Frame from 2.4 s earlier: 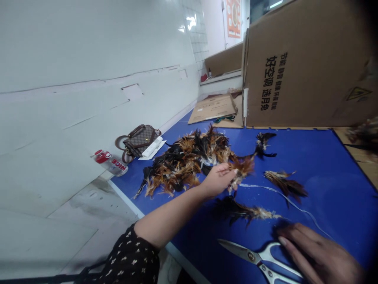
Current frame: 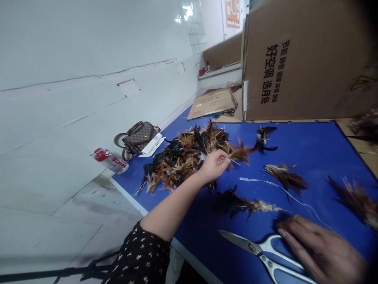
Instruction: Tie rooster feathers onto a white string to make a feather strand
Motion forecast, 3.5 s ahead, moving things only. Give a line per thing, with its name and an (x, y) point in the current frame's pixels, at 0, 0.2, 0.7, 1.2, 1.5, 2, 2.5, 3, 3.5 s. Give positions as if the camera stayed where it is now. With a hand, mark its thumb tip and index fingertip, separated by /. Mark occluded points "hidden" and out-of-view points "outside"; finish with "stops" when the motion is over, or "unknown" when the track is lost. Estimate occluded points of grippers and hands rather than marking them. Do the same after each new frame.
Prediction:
golden-brown feather tuft: (239, 154) (259, 164) (367, 198) (365, 213) stops
brown and black feather bunch: (286, 178) (286, 178) (285, 178) (284, 179) (283, 179) (285, 177) (301, 209) (302, 204) (294, 206)
left hand: (230, 160)/(228, 161) (246, 164)/(241, 162) (338, 195)/(322, 181) (267, 176)/(271, 173) (268, 175)/(271, 173) (269, 170)/(271, 172) (295, 208)/(295, 211) (323, 225)/(309, 220) (309, 216)/(289, 231)
right hand: (286, 238)/(276, 228) (284, 237)/(274, 229) (284, 237)/(275, 234) (283, 237)/(278, 239) (283, 236)/(277, 238) (284, 235)/(277, 235) (300, 223)/(296, 202) (302, 219)/(298, 228) (290, 223)/(286, 235)

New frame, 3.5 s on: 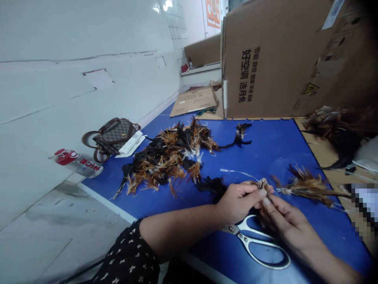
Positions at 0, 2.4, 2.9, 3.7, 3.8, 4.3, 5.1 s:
brown and black feather bunch: (263, 188) (252, 219) (251, 218) (251, 216) (251, 217) (244, 192) (242, 191)
left hand: (271, 193)/(259, 208) (274, 205)/(266, 217) (277, 206)/(267, 214) (269, 198)/(265, 211) (272, 200)/(265, 213) (254, 177)/(253, 185) (245, 169)/(243, 176)
right hand: (260, 202)/(258, 212) (270, 209)/(261, 200) (269, 201)/(264, 201) (268, 204)/(260, 195) (268, 203)/(261, 199) (253, 177)/(250, 174) (244, 182)/(243, 177)

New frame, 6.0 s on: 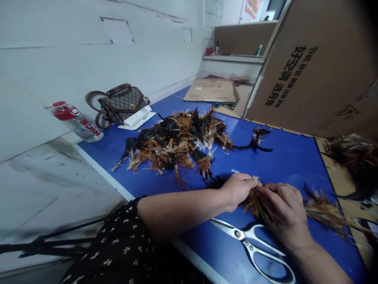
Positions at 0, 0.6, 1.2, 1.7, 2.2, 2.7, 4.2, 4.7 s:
left hand: (261, 183)/(260, 186) (270, 183)/(263, 188) (272, 181)/(266, 187) (273, 181)/(263, 187) (270, 179)/(265, 184) (272, 181)/(264, 186) (270, 184)/(263, 187) (279, 190)/(265, 198)
right hand: (261, 196)/(257, 191) (270, 193)/(268, 194) (264, 193)/(264, 193) (271, 192)/(269, 192) (266, 195)/(265, 195) (267, 193)/(267, 195) (266, 193)/(265, 194) (269, 192)/(265, 182)

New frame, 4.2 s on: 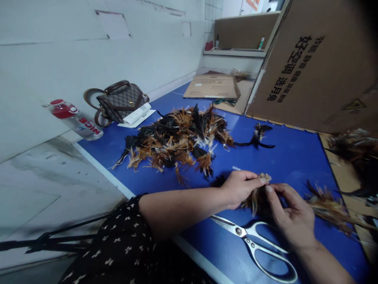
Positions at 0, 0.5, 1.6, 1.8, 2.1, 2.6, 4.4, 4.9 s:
brown and black feather bunch: (258, 197) (257, 202) (249, 188) (256, 194) (258, 197) (259, 203) (256, 204) (267, 216)
white string: (237, 168) (237, 168) (265, 180) (271, 183) (277, 197) (275, 200) (287, 200) (281, 204)
left hand: (272, 181)/(266, 184) (282, 187)/(268, 195) (267, 165)/(265, 173) (274, 179)/(271, 184) (279, 186)/(272, 191) (288, 196)/(270, 199) (281, 202)/(273, 205) (299, 217)/(278, 216)
right hand: (268, 190)/(268, 191) (271, 189)/(267, 179) (272, 185)/(270, 187) (274, 186)/(272, 185) (285, 196)/(281, 193) (280, 202)/(277, 195) (299, 201)/(298, 199) (284, 198)/(280, 201)

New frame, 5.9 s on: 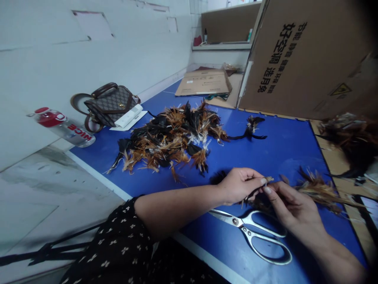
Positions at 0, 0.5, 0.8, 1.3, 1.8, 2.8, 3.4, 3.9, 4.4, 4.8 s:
brown and black feather bunch: (257, 190) (259, 179) (252, 182) (251, 183) (257, 181) (260, 183) (261, 191) (260, 194) stops
left hand: (276, 181)/(265, 185) (266, 175)/(261, 179) (270, 171)/(263, 177) (271, 173)/(262, 177) (272, 174)/(263, 178) (273, 178)/(265, 179) (271, 183)/(266, 184) (278, 186)/(263, 181) stops
right hand: (264, 192)/(264, 198) (260, 190)/(260, 200) (264, 187)/(263, 193) (268, 191)/(268, 188) (270, 192)/(269, 195) (267, 184)/(265, 183) (272, 181)/(270, 183) (271, 183)/(268, 189) (269, 185)/(267, 188) (270, 186)/(269, 193)

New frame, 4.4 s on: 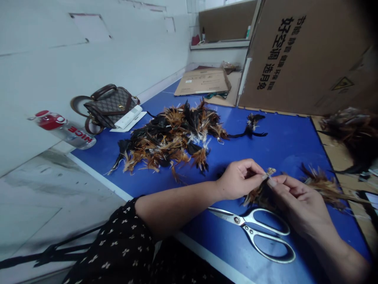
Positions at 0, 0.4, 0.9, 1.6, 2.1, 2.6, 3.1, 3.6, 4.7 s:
brown and black feather bunch: (261, 190) (261, 192) (260, 190) (261, 191) (260, 192) (258, 190) (255, 184) (253, 184) (258, 188)
white string: (270, 177) (274, 181) (277, 184) (282, 180) (277, 180) (279, 177) (282, 174) (296, 159) (257, 164)
left hand: (278, 182)/(262, 176) (278, 182)/(262, 177) (277, 179)/(261, 175) (278, 183)/(263, 178) (276, 180)/(260, 178) (280, 185)/(262, 180) (273, 175)/(257, 173) (272, 177)/(256, 175) (276, 182)/(269, 183)
right hand: (270, 182)/(268, 185) (271, 183)/(271, 190) (270, 188)/(272, 193) (272, 182)/(273, 183) (269, 182)/(271, 181) unknown

